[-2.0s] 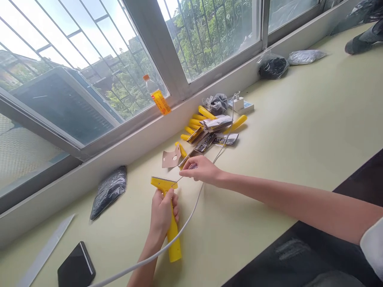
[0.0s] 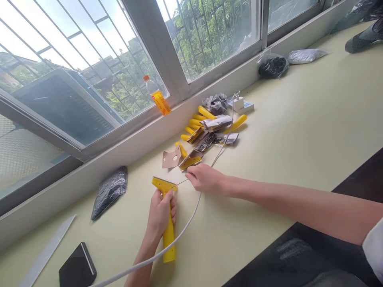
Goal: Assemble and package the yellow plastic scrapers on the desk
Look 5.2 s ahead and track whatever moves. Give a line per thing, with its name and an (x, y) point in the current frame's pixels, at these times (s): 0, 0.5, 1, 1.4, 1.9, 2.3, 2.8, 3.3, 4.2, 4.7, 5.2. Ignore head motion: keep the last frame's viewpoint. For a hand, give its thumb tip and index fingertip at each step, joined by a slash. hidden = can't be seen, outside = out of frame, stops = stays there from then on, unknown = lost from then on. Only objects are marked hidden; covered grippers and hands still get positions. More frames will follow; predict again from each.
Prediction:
right hand: (187, 175)/(197, 181) (186, 180)/(187, 181) (185, 179)/(187, 180) (183, 178)/(191, 182) (182, 179)/(192, 182) (181, 179)/(196, 185) (183, 184)/(188, 182) (184, 179)/(187, 178) (183, 179)/(186, 182) stops

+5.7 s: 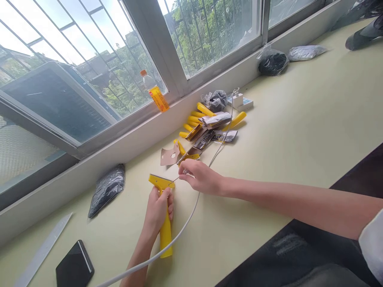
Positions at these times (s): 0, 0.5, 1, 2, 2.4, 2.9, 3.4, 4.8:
yellow plastic scraper: (166, 216) (166, 216) (166, 217) (165, 219) (162, 220) (160, 217) (157, 218) hidden
left hand: (172, 188)/(166, 191) (172, 189)/(167, 191) (172, 188)/(167, 190) (172, 189)/(166, 193) (174, 190)/(166, 193) (166, 184)/(161, 191) (166, 186)/(159, 190) unknown

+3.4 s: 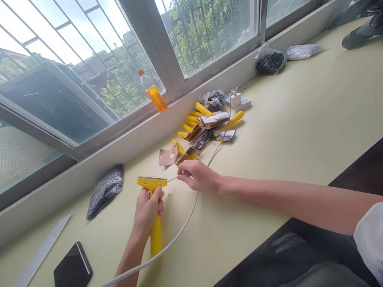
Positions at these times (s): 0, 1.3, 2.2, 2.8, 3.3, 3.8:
right hand: (178, 177)/(181, 179) (178, 182)/(181, 184) (177, 183)/(180, 187) (176, 183)/(179, 186) (176, 183)/(178, 186) (180, 178)/(184, 181)

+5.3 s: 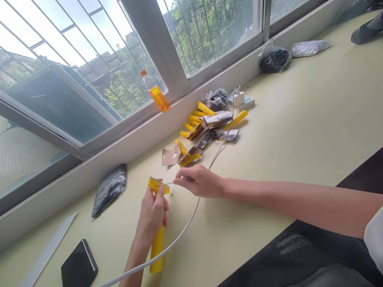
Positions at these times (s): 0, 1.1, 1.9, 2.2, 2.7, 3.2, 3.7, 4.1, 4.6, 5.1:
right hand: (175, 182)/(179, 185) (177, 174)/(188, 186) (176, 179)/(192, 185) (178, 183)/(183, 182) (177, 180)/(192, 184) (175, 181)/(188, 186) (177, 180)/(182, 179) (176, 180)/(186, 182) stops

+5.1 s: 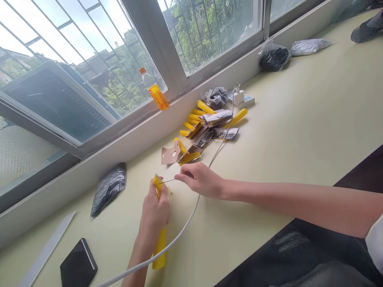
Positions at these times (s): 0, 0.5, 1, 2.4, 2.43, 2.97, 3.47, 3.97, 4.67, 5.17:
left hand: (166, 185)/(166, 180) (166, 185)/(167, 180) (166, 186)/(165, 182) (161, 184)/(157, 186) stops
right hand: (176, 177)/(188, 183) (176, 175)/(188, 185) (174, 181)/(187, 183) (176, 177)/(184, 182) (176, 178)/(184, 181) (176, 177)/(183, 179) (178, 178)/(178, 178) (176, 181)/(182, 182) (175, 177)/(178, 181) (176, 178)/(186, 185)

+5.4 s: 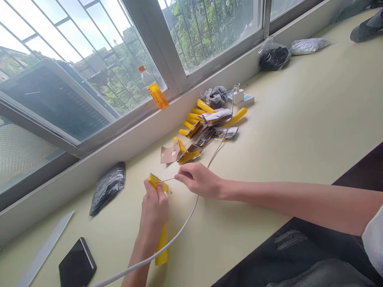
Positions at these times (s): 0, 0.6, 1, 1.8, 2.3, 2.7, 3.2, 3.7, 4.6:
yellow plastic scraper: (163, 222) (157, 219) (158, 221) (137, 215) (137, 208) (139, 206) stops
small screwdriver: (174, 178) (175, 176) (178, 177) (180, 165) (177, 178) (181, 180) (180, 181) (180, 178) (182, 178)
left hand: (161, 184)/(159, 185) (157, 187)/(159, 186) (164, 187)/(162, 189) (137, 186)/(134, 179) (140, 184)/(134, 185) (143, 183)/(138, 182) (141, 183)/(139, 184) (144, 183)/(141, 183) (145, 183)/(142, 183)
right hand: (175, 176)/(186, 183) (178, 174)/(186, 180) (180, 175)/(187, 178) (183, 164)/(188, 170) (177, 179)/(181, 180) (180, 176)/(186, 179) (180, 177)/(187, 180) (179, 174)/(186, 177) (184, 172)/(190, 174)

